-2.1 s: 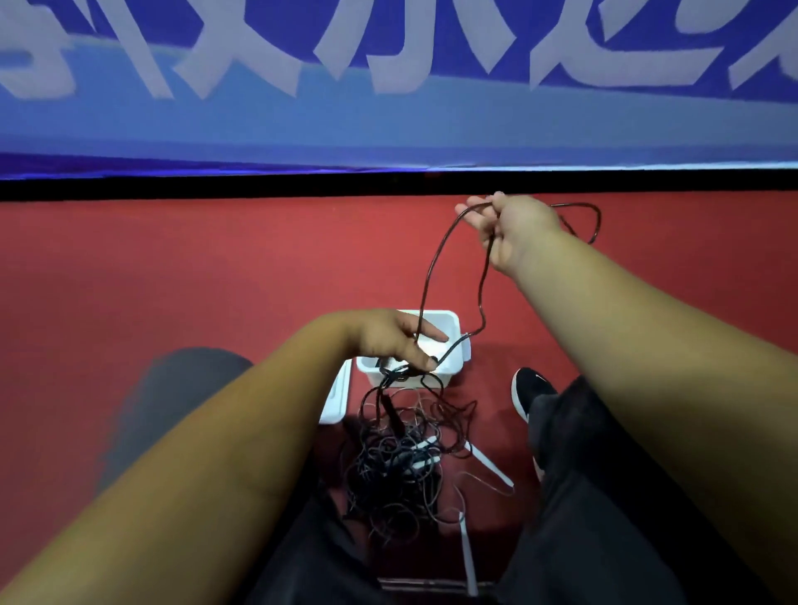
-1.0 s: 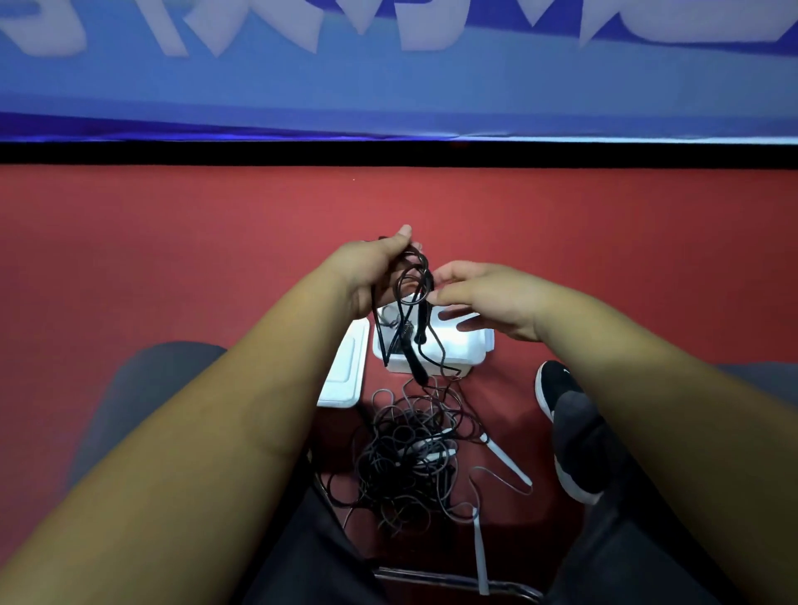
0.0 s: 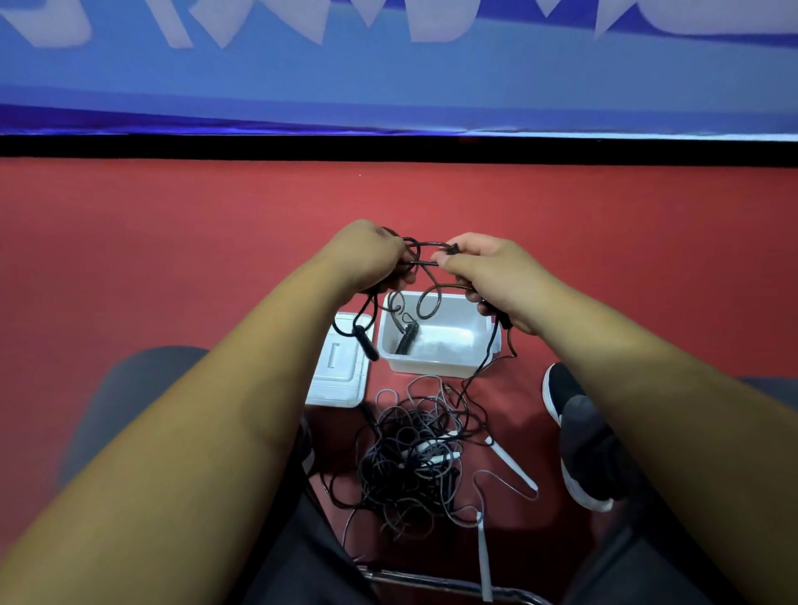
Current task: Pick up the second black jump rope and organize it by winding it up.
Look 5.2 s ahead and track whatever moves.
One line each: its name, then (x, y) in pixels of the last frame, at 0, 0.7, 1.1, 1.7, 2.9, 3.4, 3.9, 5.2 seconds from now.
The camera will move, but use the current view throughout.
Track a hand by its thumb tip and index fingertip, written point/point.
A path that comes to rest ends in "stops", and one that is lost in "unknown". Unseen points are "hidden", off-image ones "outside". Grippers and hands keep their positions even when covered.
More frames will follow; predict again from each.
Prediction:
black jump rope: (426, 277) (429, 275) (449, 279) (434, 317) (463, 266) (455, 280) (463, 254) (469, 267)
left hand: (401, 255)/(411, 269) (386, 250)/(401, 264) (407, 198)/(425, 218) (372, 213)/(375, 199) (456, 323)/(446, 283) (427, 250)/(435, 253) (396, 235)/(418, 228) (455, 323)/(468, 291)
right hand: (439, 259)/(436, 263) (483, 231)/(462, 251) (469, 274)/(462, 294) (422, 314)/(413, 321) (474, 207)/(451, 212) (492, 230)/(480, 245) (454, 254)/(447, 271) (488, 203)/(463, 183)

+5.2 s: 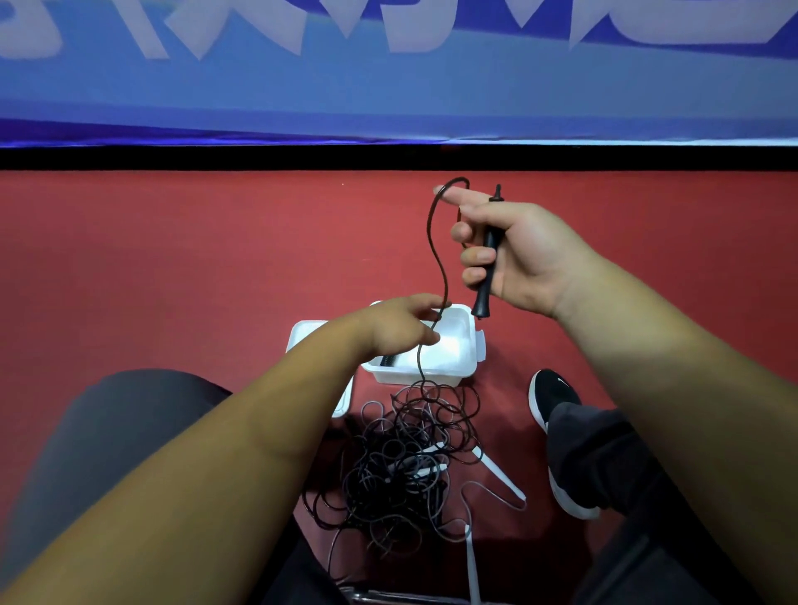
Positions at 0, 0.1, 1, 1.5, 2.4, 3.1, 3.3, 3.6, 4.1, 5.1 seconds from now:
black jump rope: (445, 281) (445, 280) (433, 292) (456, 261) (433, 296) (464, 252) (447, 302) (437, 305) (448, 278) (429, 306)
left hand: (434, 337)/(447, 304) (440, 345)/(449, 329) (370, 212)/(379, 228) (427, 336)/(447, 337) (355, 223)/(379, 232) (418, 305)/(428, 316) (412, 254)/(424, 260) (369, 219)/(383, 225) (395, 324)/(430, 322) (354, 251)/(369, 245)
right hand: (460, 217)/(434, 197) (461, 211)/(437, 189) (424, 297)/(412, 303) (469, 211)/(469, 206) (420, 275)/(415, 281) (481, 194)/(466, 196) (462, 258)/(444, 258) (437, 292)/(426, 295) (467, 214)/(460, 212) (425, 280)/(414, 290)

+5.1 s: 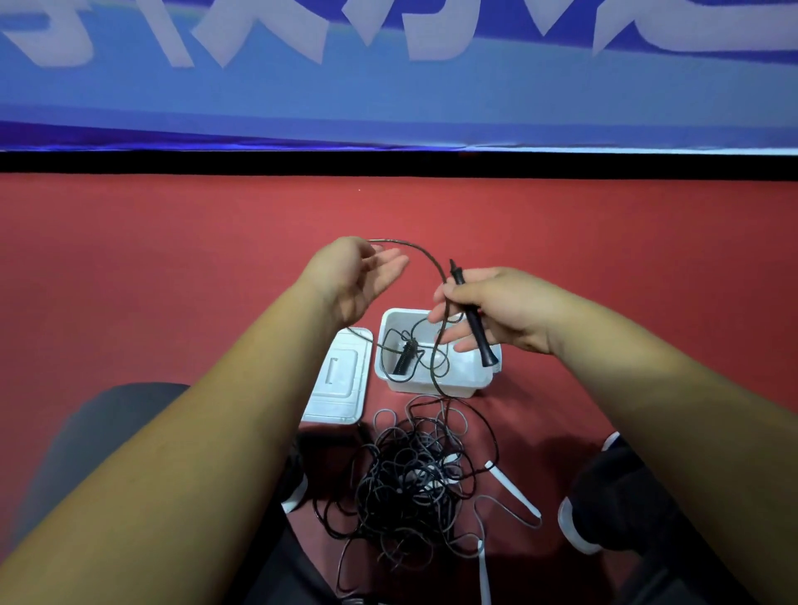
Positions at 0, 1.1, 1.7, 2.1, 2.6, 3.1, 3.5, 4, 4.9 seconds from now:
black jump rope: (449, 318) (444, 337) (458, 312) (454, 339) (448, 334) (452, 328) (465, 305) (458, 319) (456, 328)
left hand: (374, 260)/(389, 255) (395, 244)/(408, 247) (423, 357)/(454, 353) (444, 303)/(449, 311) (371, 251)/(383, 254) (375, 273)/(390, 288) (433, 294)/(447, 313) (449, 293)/(458, 292) (422, 279)/(424, 274)
right hand: (446, 291)/(435, 301) (447, 326)/(434, 339) (493, 236)/(488, 240) (486, 276)/(471, 285) (445, 306)/(436, 319) (458, 258)/(437, 266) (504, 231)/(488, 233) (499, 256)/(480, 265) (440, 295)/(432, 308)

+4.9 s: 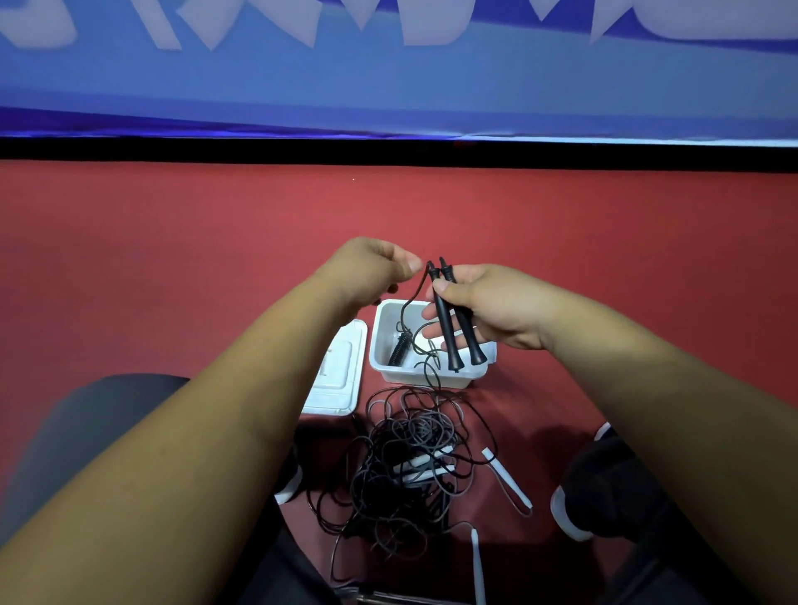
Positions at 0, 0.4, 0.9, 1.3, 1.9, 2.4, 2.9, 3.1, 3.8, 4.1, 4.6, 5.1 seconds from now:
black jump rope: (451, 318) (451, 330) (443, 277) (444, 263) (443, 267) (441, 268) (439, 267) (439, 272) (441, 274) (442, 276) (475, 236) (515, 214)
left hand: (417, 269)/(419, 263) (418, 283)/(438, 275) (407, 254)/(410, 255) (415, 260)/(409, 250) (420, 218)/(425, 233) (420, 207)/(423, 223) (412, 199)/(414, 221) (417, 206)/(417, 229) (425, 239)/(431, 242) (426, 239)/(422, 238) (408, 282)/(435, 270) (438, 298)/(452, 307)
right hand: (436, 285)/(428, 298) (432, 302)/(424, 317) (437, 307)/(445, 291) (449, 291)/(441, 281) (418, 291)/(421, 282) (410, 287)/(413, 281) (410, 282)/(415, 284) (407, 287)/(415, 292) (410, 300)/(412, 294) (415, 295)/(413, 300) (445, 242)/(438, 247) (488, 214)/(475, 229)

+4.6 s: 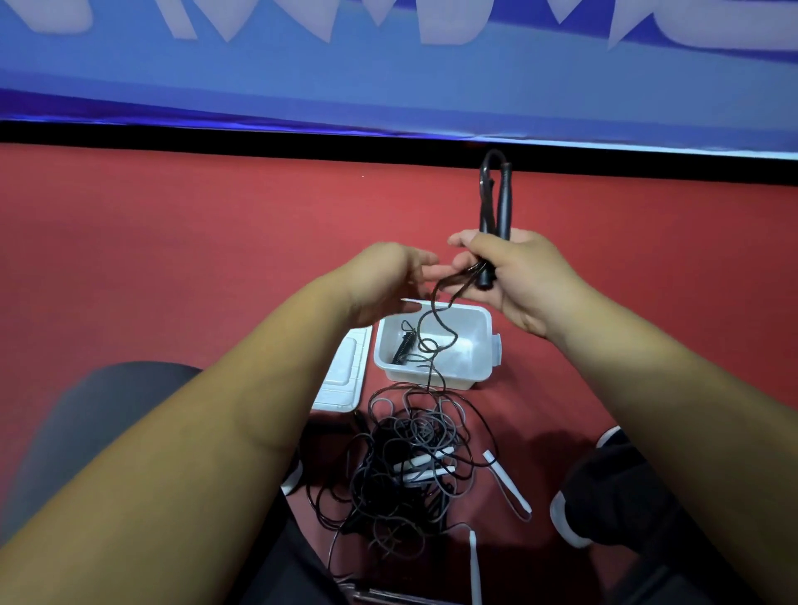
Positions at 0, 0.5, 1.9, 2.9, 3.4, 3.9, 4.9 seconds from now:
black jump rope: (490, 237) (531, 217) (461, 321) (459, 265) (458, 271) (470, 264) (478, 252)
left hand: (420, 281)/(447, 270) (450, 298)/(464, 308) (425, 286)/(459, 272) (439, 232)/(440, 244) (443, 236)/(445, 250) (452, 252)/(437, 271) (454, 291)/(438, 289)
right hand: (460, 242)/(451, 247) (504, 215)/(490, 231) (486, 357)/(479, 358) (465, 299)/(450, 297) (443, 298)/(462, 298) (457, 285)/(458, 283) (470, 250)/(467, 263)

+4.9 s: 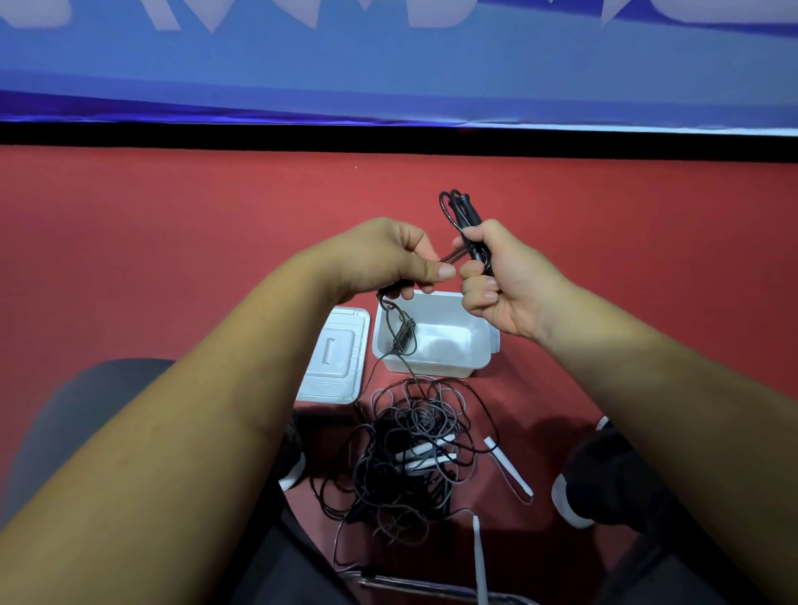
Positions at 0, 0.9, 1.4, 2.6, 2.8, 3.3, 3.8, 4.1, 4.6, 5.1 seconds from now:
black jump rope: (471, 237) (451, 244) (446, 250) (462, 231) (464, 237) (432, 317) (448, 299) (459, 268) (473, 241) (455, 252)
left hand: (448, 278)/(432, 276) (438, 228)/(430, 247) (419, 226)/(430, 212) (430, 301)/(451, 295) (432, 289)/(435, 291) (424, 271)/(439, 256) (431, 278)/(446, 270) (417, 301)/(421, 292) (446, 280)/(430, 281) (440, 193)/(440, 246)
right hand: (463, 236)/(461, 249) (444, 272)/(445, 262) (435, 270)/(419, 264) (457, 244)/(457, 248) (462, 253)/(469, 260) (451, 347)/(436, 347) (458, 328)/(456, 320) (456, 295)/(447, 288) (477, 207)/(467, 250) (456, 249)/(455, 257)

